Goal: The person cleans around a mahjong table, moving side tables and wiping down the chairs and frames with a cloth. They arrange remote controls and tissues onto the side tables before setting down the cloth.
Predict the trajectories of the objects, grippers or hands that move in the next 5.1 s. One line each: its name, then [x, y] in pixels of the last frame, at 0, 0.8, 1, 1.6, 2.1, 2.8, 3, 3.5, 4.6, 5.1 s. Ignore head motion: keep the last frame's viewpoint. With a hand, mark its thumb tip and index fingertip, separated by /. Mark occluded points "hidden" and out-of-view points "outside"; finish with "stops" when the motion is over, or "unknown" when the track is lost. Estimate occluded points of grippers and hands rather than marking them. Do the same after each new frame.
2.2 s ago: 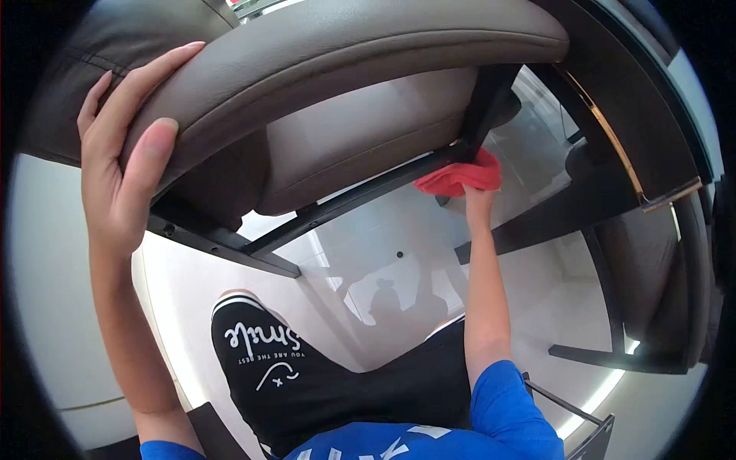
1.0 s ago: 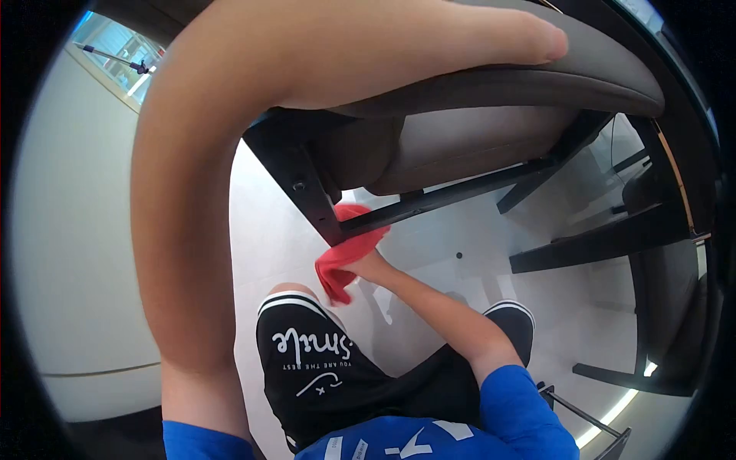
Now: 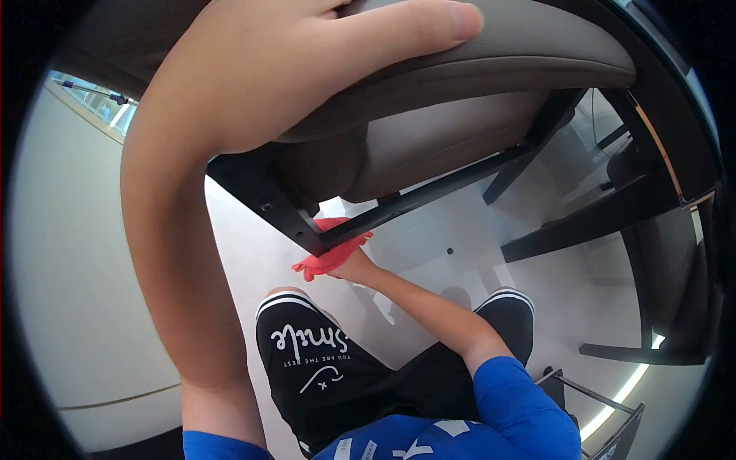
red cleaning cloth: [330, 255] [494, 251] [605, 256] [579, 257] [572, 213] [569, 214] [571, 218] [633, 224] [680, 350] [632, 352]
left hand: [529, 53]/[414, 27] outside unknown
right hand: [309, 266]/[313, 251] [556, 283]/[547, 237] [656, 279]/[655, 233] [605, 252]/[599, 241] [591, 202]/[596, 202] [587, 208]/[591, 205] [590, 214]/[593, 213] [656, 194]/[650, 203] [689, 340]/[688, 347] [639, 346]/[640, 350]

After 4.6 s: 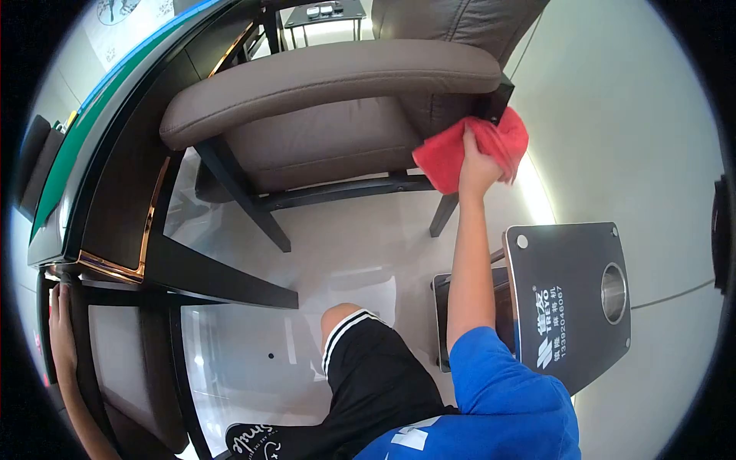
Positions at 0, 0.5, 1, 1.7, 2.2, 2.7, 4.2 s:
red cleaning cloth: [471, 149] [448, 202] [436, 233] [268, 306] [235, 355] outside [552, 336]
black side table with cup holder: [566, 302] [566, 302] [566, 302] [566, 302] [566, 302] [566, 302] [563, 326]
left hand: [63, 305]/[59, 281] [60, 302]/[56, 283] [63, 283]/[61, 273] [69, 296]/[70, 300] [71, 283]/[62, 285] [62, 280]/[57, 278] [513, 359]/[469, 359]
right hand: [468, 125]/[484, 125] [447, 189]/[457, 186] [436, 220]/[442, 221] [271, 307]/[264, 282] [264, 335]/[248, 329] outside [617, 297]/[603, 307]

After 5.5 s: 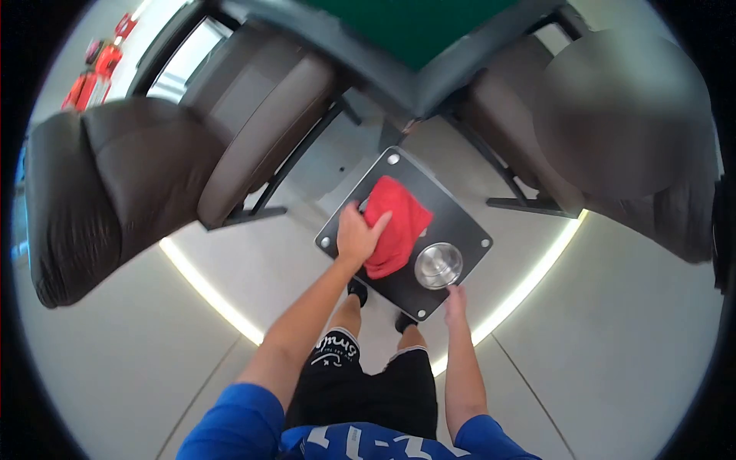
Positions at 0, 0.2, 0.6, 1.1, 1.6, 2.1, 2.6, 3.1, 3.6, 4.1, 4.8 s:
red cleaning cloth: [394, 224] [403, 227] [500, 306] [590, 361] [696, 285] [698, 215] [701, 145] hidden hidden [635, 24] [592, 27]
black side table with cup holder: [405, 233] [423, 234] [423, 234] [423, 234] [423, 234] [423, 234] [423, 234] [423, 234] [423, 234] [423, 234] hidden
left hand: [386, 217]/[358, 201] [401, 231]/[373, 217] [495, 312]/[487, 291] [587, 364]/[589, 346] [689, 293]/[694, 277] [713, 212]/[712, 200] unknown
right hand: [449, 284]/[453, 281] [449, 289]/[454, 282] [492, 318]/[494, 310] [578, 370]/[569, 364] [666, 308]/[660, 301] [690, 223]/[683, 213] [692, 156]/[686, 146] [680, 88]/[672, 79] unknown

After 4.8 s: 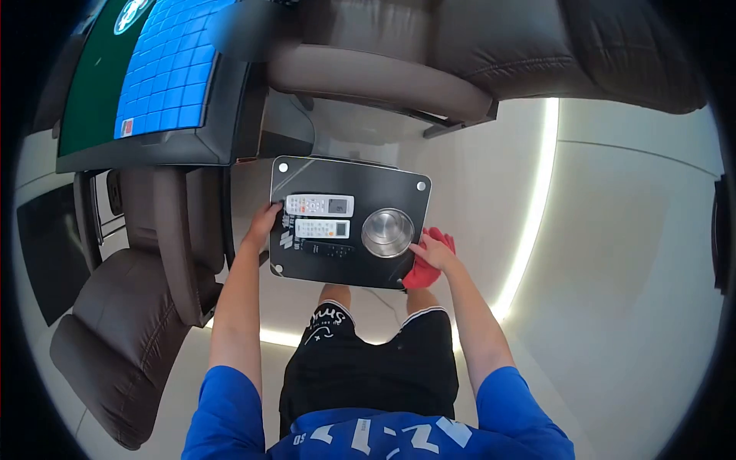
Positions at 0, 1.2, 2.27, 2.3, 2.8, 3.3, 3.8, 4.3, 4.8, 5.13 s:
red cleaning cloth: [428, 260] [422, 277] [376, 323] [368, 329] [232, 274] [131, 226] [134, 239] [160, 233] stops
left hand: [278, 206]/[281, 204] [288, 212]/[291, 208] [255, 239]/[261, 237] [250, 242]/[256, 241] [193, 245]/[199, 247] [142, 248]/[149, 244] [136, 254]/[145, 248] [155, 240]/[155, 239] [159, 243]/[153, 241] [154, 239]/[146, 244]
right hand: [411, 247]/[419, 243] [404, 256]/[416, 265] [378, 321]/[390, 321] [374, 329]/[385, 331] [224, 279]/[236, 280] [132, 234]/[135, 229] [125, 236]/[132, 238] [160, 228]/[165, 223] [156, 232]/[146, 233] [152, 236]/[153, 235]

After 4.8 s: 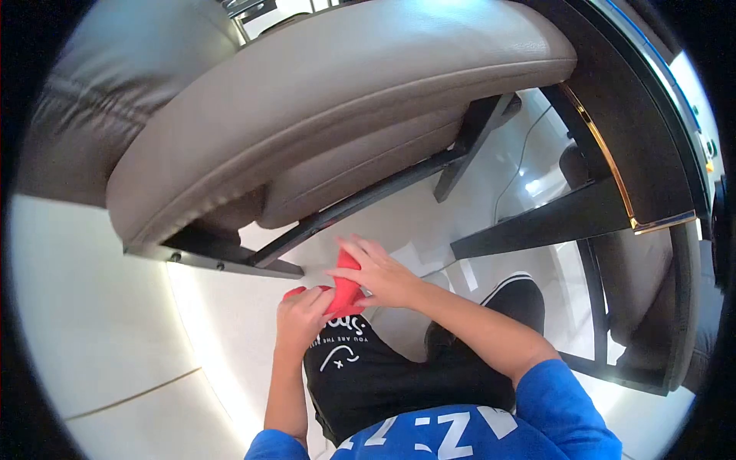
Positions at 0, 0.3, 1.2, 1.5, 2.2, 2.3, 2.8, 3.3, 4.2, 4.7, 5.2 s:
red cleaning cloth: [342, 287] [360, 301] [290, 338] [252, 284] [281, 265] [283, 268] [270, 255] [305, 286] [448, 205] [450, 192] [461, 174]
left hand: [332, 311]/[328, 292] [333, 292]/[303, 270] [283, 337]/[279, 319] [258, 288]/[238, 273] [295, 272]/[277, 252] [293, 273]/[275, 252] [277, 266]/[255, 242] [290, 273]/[280, 263] [428, 184]/[418, 181] [459, 177]/[457, 169] [474, 173]/[464, 158]
right hand: [356, 291]/[337, 257] [352, 298]/[345, 285] [312, 368]/[294, 349] [292, 290]/[294, 269] [291, 274]/[289, 256] [293, 273]/[291, 258] [287, 266]/[287, 250] [311, 276]/[315, 273] [445, 186]/[449, 184] [464, 173]/[467, 168] [478, 165]/[494, 142]

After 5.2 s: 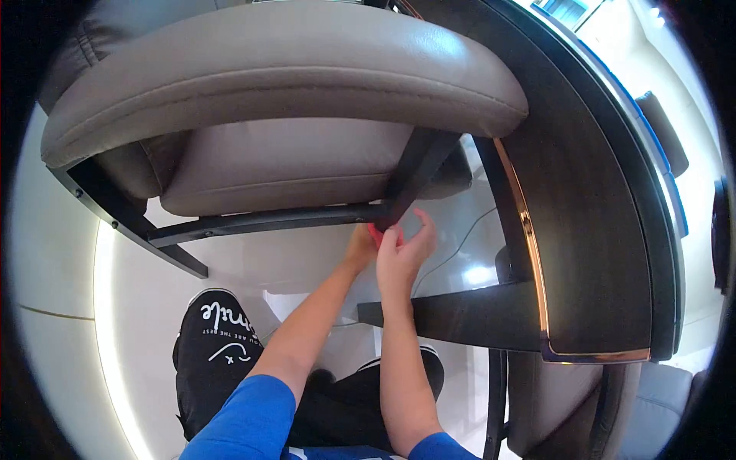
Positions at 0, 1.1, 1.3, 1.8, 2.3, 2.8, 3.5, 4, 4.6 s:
red cleaning cloth: [378, 235] [235, 262] [240, 283] [206, 271] [410, 388] [469, 452] [484, 302] [468, 297] [491, 377]
left hand: [395, 240]/[390, 222] [235, 282]/[225, 271] [232, 289]/[222, 276] [237, 314]/[222, 303] unknown
right hand: [394, 229]/[420, 212] [247, 322]/[237, 315] [245, 302]/[238, 290] [237, 315]/[225, 297] [391, 392]/[403, 373] [464, 430]/[479, 419] [483, 287]/[497, 278] [470, 279]/[483, 280] [472, 382]/[484, 366]

